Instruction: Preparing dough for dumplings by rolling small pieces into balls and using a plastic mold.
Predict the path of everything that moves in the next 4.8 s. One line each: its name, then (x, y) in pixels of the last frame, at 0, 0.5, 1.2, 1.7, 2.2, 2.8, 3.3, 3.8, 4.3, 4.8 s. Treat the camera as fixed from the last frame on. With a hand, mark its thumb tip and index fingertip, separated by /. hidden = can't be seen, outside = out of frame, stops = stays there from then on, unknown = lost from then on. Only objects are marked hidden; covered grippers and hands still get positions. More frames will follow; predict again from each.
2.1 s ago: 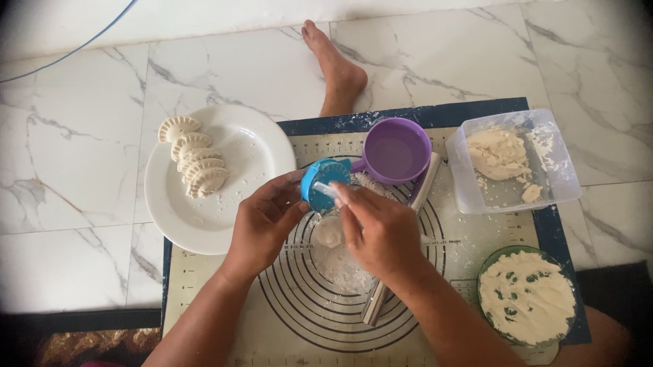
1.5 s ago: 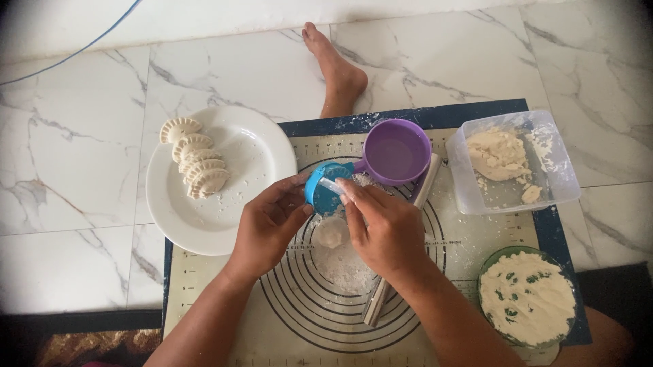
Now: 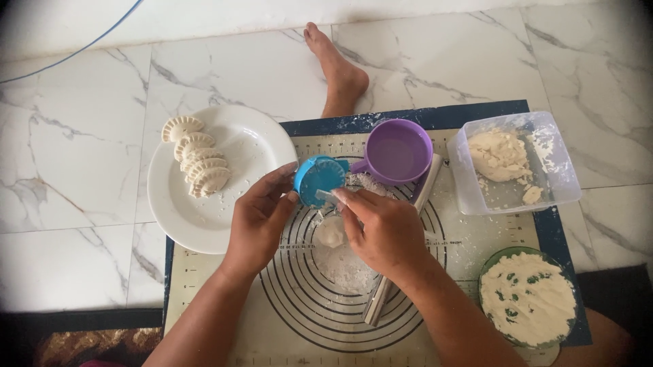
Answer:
blue plastic dumpling mold: (320, 180) (319, 182) (314, 185) (309, 184) (308, 180) (296, 196) (290, 228) (272, 270) (276, 293) (276, 293)
translucent plastic knife: (331, 198) (323, 203) (419, 236) (332, 203) (340, 203) (380, 199) (382, 202) (407, 256) stops
small dough ball: (331, 231) (331, 231) (331, 231) (331, 231) (331, 231) (331, 231) (331, 231) (331, 231) (337, 220) (332, 203)
left hand: (298, 198)/(299, 168) (303, 206)/(298, 168) (302, 208)/(299, 177) (292, 201)/(288, 168) (291, 199)/(287, 170) (267, 203)/(280, 174) (258, 221)/(290, 206) (253, 241)/(288, 247) (277, 246)/(296, 257) (254, 198)/(262, 185)
right hand: (342, 204)/(335, 190) (334, 207)/(325, 196) (344, 224)/(329, 212) (354, 211)/(342, 196) (357, 210)/(347, 200) (405, 227)/(393, 195) (406, 215)/(407, 201) (344, 235)/(334, 215) (344, 231)/(342, 212) (338, 214)/(335, 188)

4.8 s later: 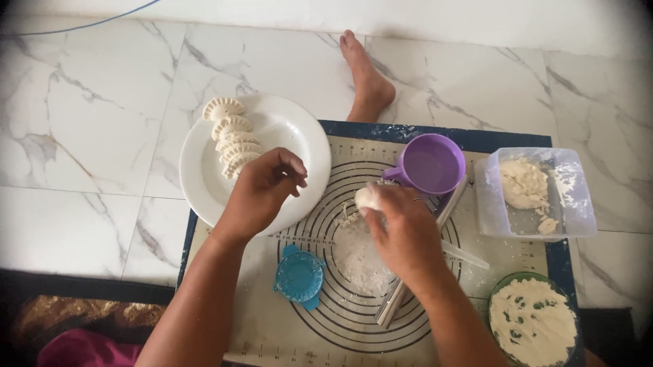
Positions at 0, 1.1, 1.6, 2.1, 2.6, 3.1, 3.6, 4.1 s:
small dough ball: (367, 199) (334, 220) (345, 204) (372, 203) (407, 241) (389, 223) (396, 243) (405, 217)
left hand: (293, 183)/(305, 172) (287, 173)/(296, 167) (289, 175)/(300, 166) (287, 172)/(297, 163) (287, 177)/(298, 166) (286, 177)/(297, 167) (285, 178)/(297, 166) (322, 198)/(342, 204)
right hand: (369, 211)/(370, 186) (336, 228)/(334, 213) (349, 211)/(344, 197) (378, 204)/(373, 174) (431, 182)/(415, 238) (391, 196)/(373, 192) (400, 193)/(398, 234) (402, 198)/(396, 187)

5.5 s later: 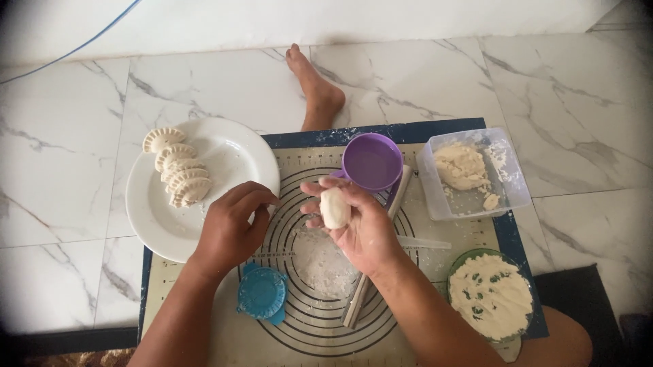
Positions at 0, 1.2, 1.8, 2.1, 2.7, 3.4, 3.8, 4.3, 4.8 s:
small dough ball: (335, 208) (348, 231) (341, 222) (358, 236) (356, 228) (353, 217) (355, 200) (355, 217) (331, 219)
right hand: (345, 184)/(323, 180) (351, 179)/(341, 218) (349, 182)/(331, 201) (367, 179)/(360, 229) (373, 174)/(354, 213) (361, 179)/(347, 203) (371, 177)/(349, 169) (351, 186)/(349, 213) (335, 230)/(333, 211)

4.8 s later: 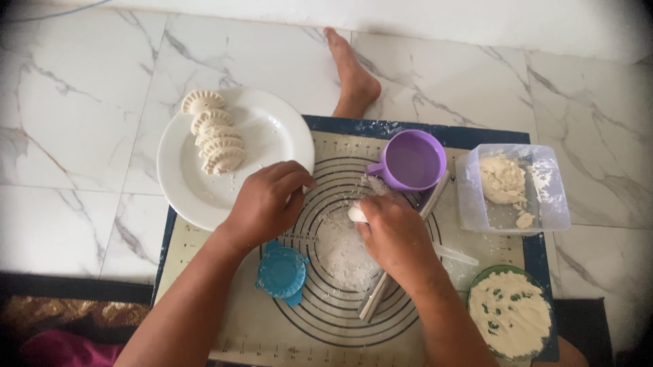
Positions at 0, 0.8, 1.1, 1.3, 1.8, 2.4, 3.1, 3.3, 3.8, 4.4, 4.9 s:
small dough ball: (358, 213) (359, 211) (359, 189) (372, 189) (359, 210) (370, 206) (367, 200) (356, 207) (344, 203) (350, 203) (355, 197)
right hand: (361, 225)/(361, 205) (363, 218)/(361, 203) (357, 200)/(366, 177) (367, 195)/(377, 165) (360, 225)/(356, 204) (363, 215)/(366, 185) (362, 211)/(367, 168) (357, 212)/(357, 193) (348, 210)/(345, 189) (351, 211)/(348, 194) (350, 202)/(354, 174)

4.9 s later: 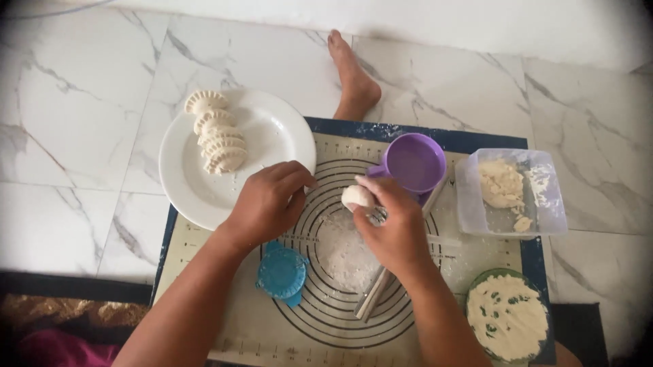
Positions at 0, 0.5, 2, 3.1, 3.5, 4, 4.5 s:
small dough ball: (357, 199) (333, 201) (389, 225) (392, 217) (384, 224) (380, 212) (395, 232)
left hand: (298, 183)/(312, 186) (297, 185)/(312, 186) (283, 172)/(300, 172) (300, 189)/(321, 191) (299, 176)/(318, 178) (290, 175)/(312, 177) (292, 177)/(312, 177)
right hand: (352, 204)/(357, 175) (337, 211)/(331, 197) (388, 190)/(388, 223) (410, 185)/(387, 198) (382, 193)/(375, 203) (389, 192)/(373, 178) (401, 187)/(393, 223)

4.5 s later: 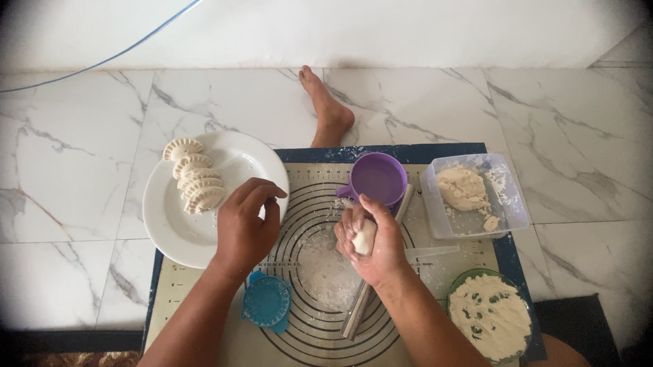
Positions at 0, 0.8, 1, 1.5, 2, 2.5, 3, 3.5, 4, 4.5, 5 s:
small dough ball: (364, 236) (337, 225) (352, 224) (345, 222) (355, 236) (361, 246) (353, 228) (337, 230) (342, 211) (348, 232) (357, 229)
right hand: (366, 195)/(361, 229) (358, 204)/(335, 204) (356, 201)/(342, 197) (352, 205)/(339, 195) (354, 199)/(352, 227) (362, 205)/(366, 236) (354, 205)/(348, 212) (345, 212)/(331, 195) (350, 192)/(331, 184) (363, 181)/(350, 226) (365, 183)/(353, 219)

